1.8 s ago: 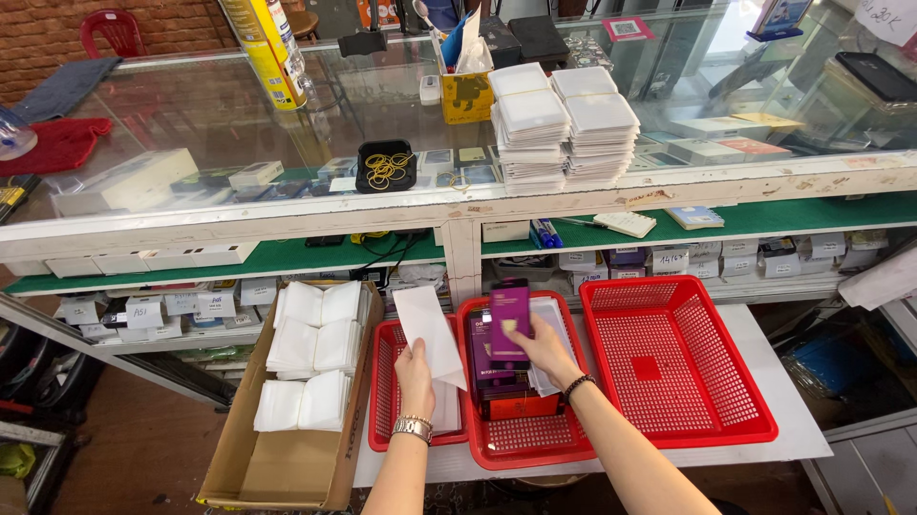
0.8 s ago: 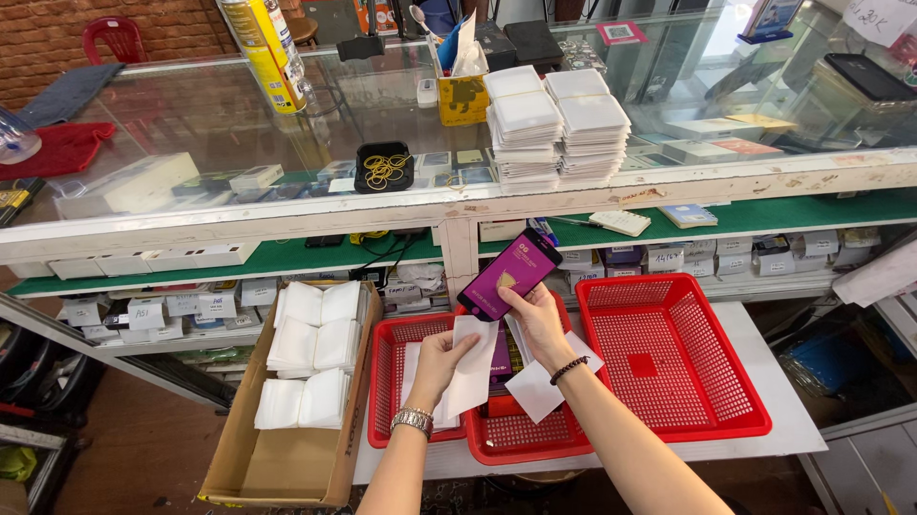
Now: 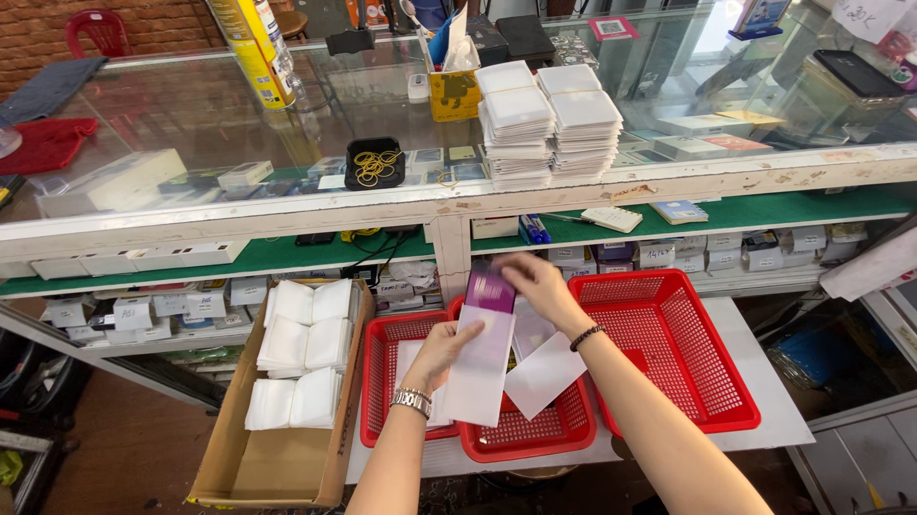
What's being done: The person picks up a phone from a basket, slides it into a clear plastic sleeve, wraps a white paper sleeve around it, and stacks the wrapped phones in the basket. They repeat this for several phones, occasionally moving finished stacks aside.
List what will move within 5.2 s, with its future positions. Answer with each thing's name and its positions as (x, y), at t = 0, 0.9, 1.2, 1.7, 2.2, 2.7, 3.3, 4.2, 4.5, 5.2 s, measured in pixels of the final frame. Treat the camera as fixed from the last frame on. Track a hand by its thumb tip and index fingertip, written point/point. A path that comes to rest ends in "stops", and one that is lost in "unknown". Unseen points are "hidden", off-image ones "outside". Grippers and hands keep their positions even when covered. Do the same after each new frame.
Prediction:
purple phone screen: (487, 312) (552, 315) hidden hidden hidden hidden hidden hidden hidden hidden
white translucent sleeve: (480, 365) (554, 312) (534, 333) (537, 342) stops
white translucent sleeve: (546, 375) (492, 353) (410, 325) (448, 355) (450, 346) (466, 365) (472, 382) (462, 376) (475, 375) (469, 365)
purple phone screen: (482, 343) (482, 343) (482, 343) (478, 343) (468, 306) (493, 264) (479, 292) (486, 287) (490, 267) (493, 264)
left hand: (481, 325)/(488, 334) (491, 362)/(487, 357) (425, 335)/(415, 317) (447, 348)/(457, 347) (437, 323)/(446, 324) (474, 331)/(475, 330) (472, 331)/(478, 333) (468, 331)/(473, 334) (476, 328)/(481, 328) (474, 323)/(479, 328)
right hand: (502, 272)/(493, 258) (557, 317)/(555, 289) (511, 339)/(511, 322) (474, 355)/(494, 328) (478, 327)/(476, 305) (488, 289)/(488, 270) (485, 318)/(476, 299) (498, 301)/(488, 279) (492, 286)/(492, 269) (491, 285)/(492, 265)

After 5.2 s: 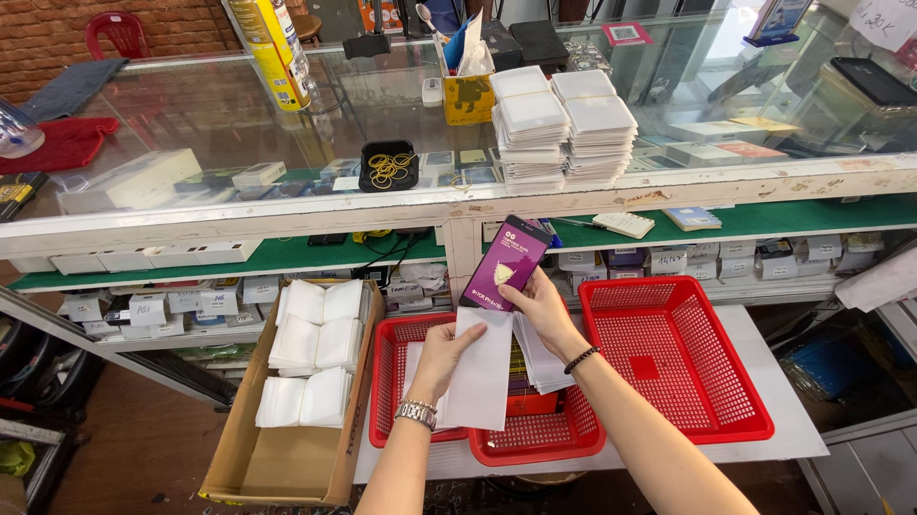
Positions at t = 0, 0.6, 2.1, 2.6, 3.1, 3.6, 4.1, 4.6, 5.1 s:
white translucent sleeve: (479, 368) (486, 356) (544, 344) (544, 344) (544, 344) (544, 344) (544, 344) (544, 344) hidden
purple phone screen: (506, 267) (487, 346) hidden hidden hidden hidden hidden hidden hidden
purple phone screen: hidden hidden (492, 335) (482, 345) (525, 263) (501, 276) (507, 287) (489, 351) hidden
white translucent sleeve: hidden hidden (435, 387) (439, 325) (469, 359) (486, 367) (479, 363) (490, 346) (542, 341)
left hand: (483, 326)/(488, 331) (485, 314)/(489, 318) (431, 404)/(398, 378) (447, 348)/(446, 333) (472, 331)/(470, 327) (495, 342)/(492, 336) (484, 334)/(488, 336) (484, 303)/(486, 307) (444, 371)/(421, 362)
right hand: (501, 289)/(502, 268) (496, 298)/(486, 280) (491, 324)/(485, 319) (488, 332)/(479, 327) (532, 267)/(528, 255) (513, 275)/(509, 265) (515, 285)/(509, 271) (498, 327)/(490, 294) (539, 340)/(533, 313)

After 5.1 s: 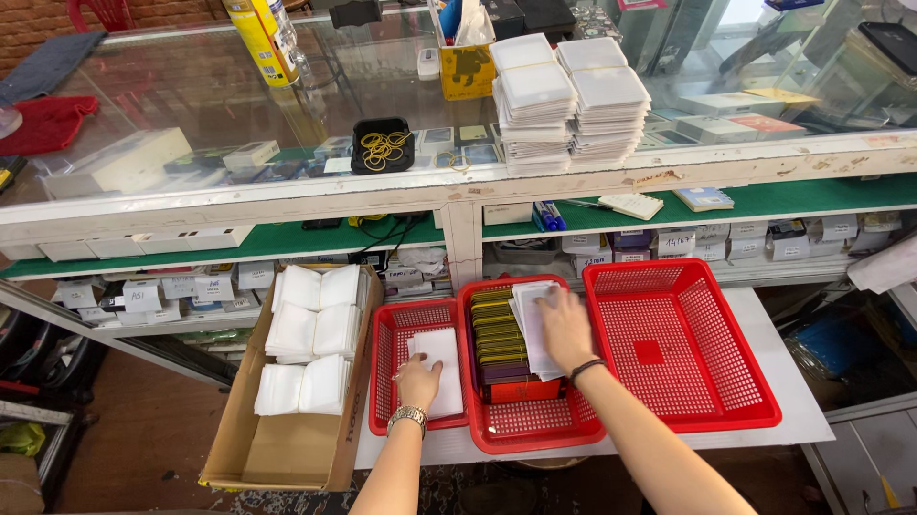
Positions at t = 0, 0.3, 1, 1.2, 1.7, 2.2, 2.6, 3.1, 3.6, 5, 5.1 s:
purple phone screen: hidden hidden hidden (485, 347) (489, 346) (493, 339) (512, 310) (516, 255) (513, 256) hidden hidden
white translucent sleeve: (437, 370) (437, 370) (437, 370) (437, 370) (434, 370) (424, 326) (437, 322) (456, 338) (474, 346) (553, 321) (553, 321)
left hand: (445, 355)/(422, 346) (446, 364)/(414, 360) (453, 344)/(425, 334) (444, 366)/(406, 362) (422, 365)/(413, 369) (424, 322)/(424, 320) (442, 321)/(438, 317) (462, 315)/(462, 316) (480, 322)/(483, 323) (440, 402)/(404, 380) (438, 400)/(404, 385)
right hand: (541, 324)/(535, 297) (456, 355)/(470, 336) (476, 361)/(482, 342) (485, 343)/(490, 326) (493, 357)/(512, 330) (489, 353)/(513, 307) (512, 313)/(519, 306) (519, 268)/(520, 254) (516, 270)/(516, 253) (484, 359)/(514, 327) (477, 370)/(509, 316)

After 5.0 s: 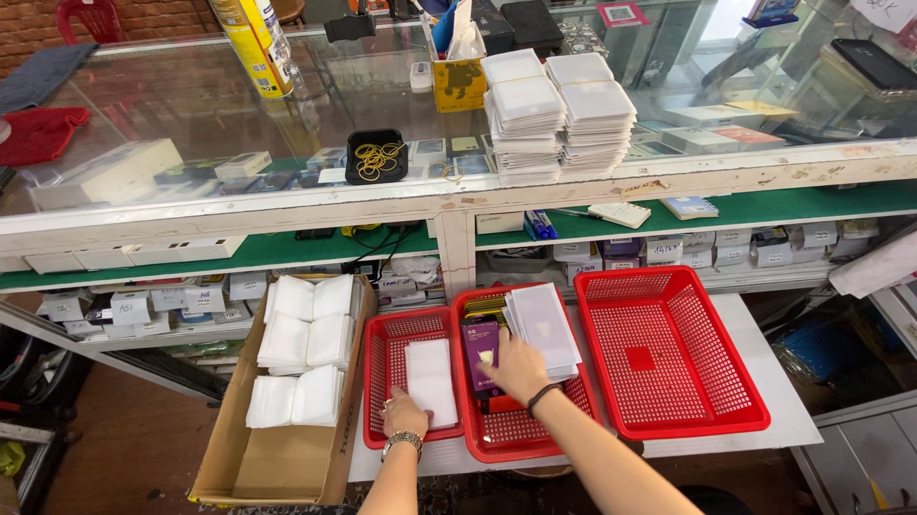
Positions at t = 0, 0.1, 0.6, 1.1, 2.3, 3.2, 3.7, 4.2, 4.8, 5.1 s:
purple phone screen: (484, 356) (484, 356) (498, 323) (463, 321) (501, 280) hidden hidden hidden hidden hidden
white translucent sleeve: (431, 382) (431, 382) (429, 374) (432, 343) (487, 354) (550, 328) hidden hidden hidden hidden
stack of sleeved phones: (543, 332) (543, 332) (543, 332) (543, 332) (543, 332) (540, 333) (513, 329) (504, 314) (509, 316) (464, 310)
left hand: (434, 412)/(397, 390) (432, 410)/(398, 395) (419, 372)/(408, 374) (419, 309)/(434, 313) (471, 307)/(483, 312) (537, 324)/(523, 339) (505, 339)/(498, 320) (500, 330)/(472, 286) (509, 323)/(491, 301) (453, 296)/(457, 294)
right hand: (478, 367)/(507, 335) (471, 379)/(502, 324) (492, 327)/(499, 313) (471, 332)/(461, 309) (520, 251)/(528, 219) (543, 351)/(545, 311) (523, 323)/(533, 294) (525, 300)/(524, 277) (511, 333)/(514, 307) (482, 279)/(483, 264)

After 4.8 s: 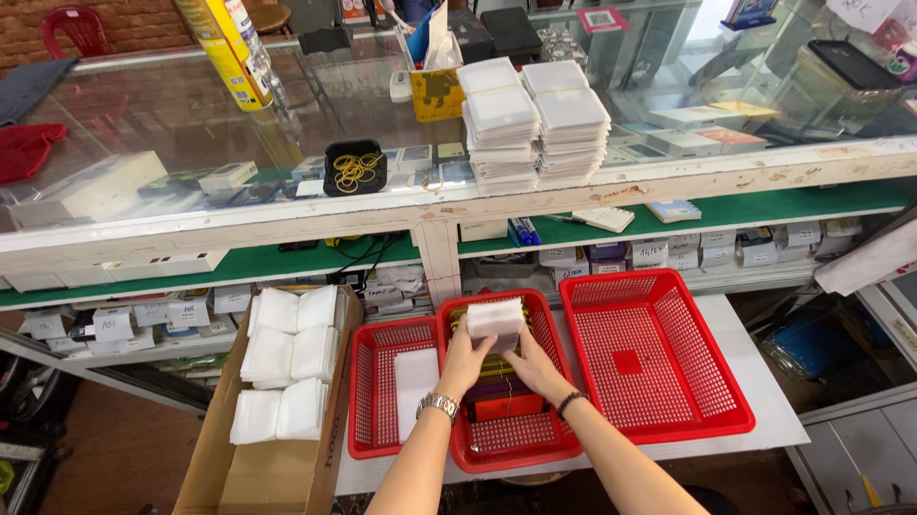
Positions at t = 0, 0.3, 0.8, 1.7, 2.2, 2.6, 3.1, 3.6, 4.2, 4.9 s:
stack of sleeved phones: (496, 323) (451, 318) (413, 319) (430, 324) (430, 313) (424, 251) (450, 166) (447, 155) stops
yellow rubber band: hidden hidden (438, 201) (474, 295) (440, 310) (425, 244) (449, 158) (447, 150) stops
left hand: (497, 330)/(479, 307) (440, 304)/(445, 301) (398, 306)/(415, 304) (424, 315)/(439, 306) (440, 303)/(435, 293) (424, 274)/(416, 247) (437, 173)/(427, 164) (426, 198)/(391, 168) (474, 364)/(480, 361) (470, 365)/(480, 360)
right hand: (499, 340)/(503, 313) (468, 287)/(470, 271) (452, 216)/(441, 210) (502, 273)/(488, 289) (456, 311)/(447, 310) (455, 274)/(448, 254) (476, 255)/(468, 249) (487, 292)/(484, 286) (505, 403)/(502, 383) (508, 420)/(504, 403)

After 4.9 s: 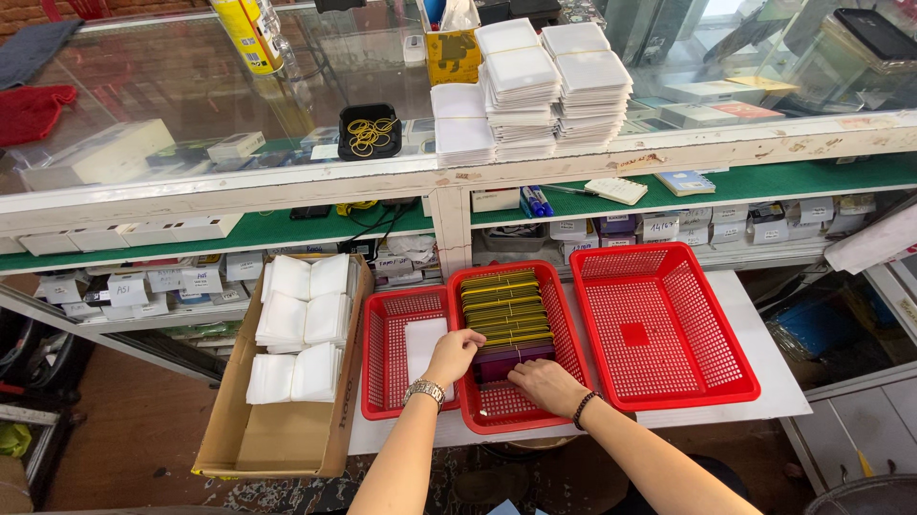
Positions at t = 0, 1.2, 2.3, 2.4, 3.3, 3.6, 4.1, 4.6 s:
stack of orange phone screens: (513, 382) (477, 370) (489, 324) (491, 326) (485, 322) (492, 331) stops
left hand: (478, 336)/(488, 332) (481, 339)/(496, 361) (490, 318)/(449, 292) (492, 324)/(451, 293) (472, 322)/(447, 294) (464, 316)/(442, 296) (441, 373)/(401, 361) (322, 322)/(286, 327)
right hand: (514, 389)/(511, 374) (490, 322)/(490, 330) (524, 299)/(525, 290) (529, 302)/(534, 291) (513, 335)/(511, 307) (508, 334)/(514, 306) (488, 343)/(518, 312) (496, 321)/(524, 310)

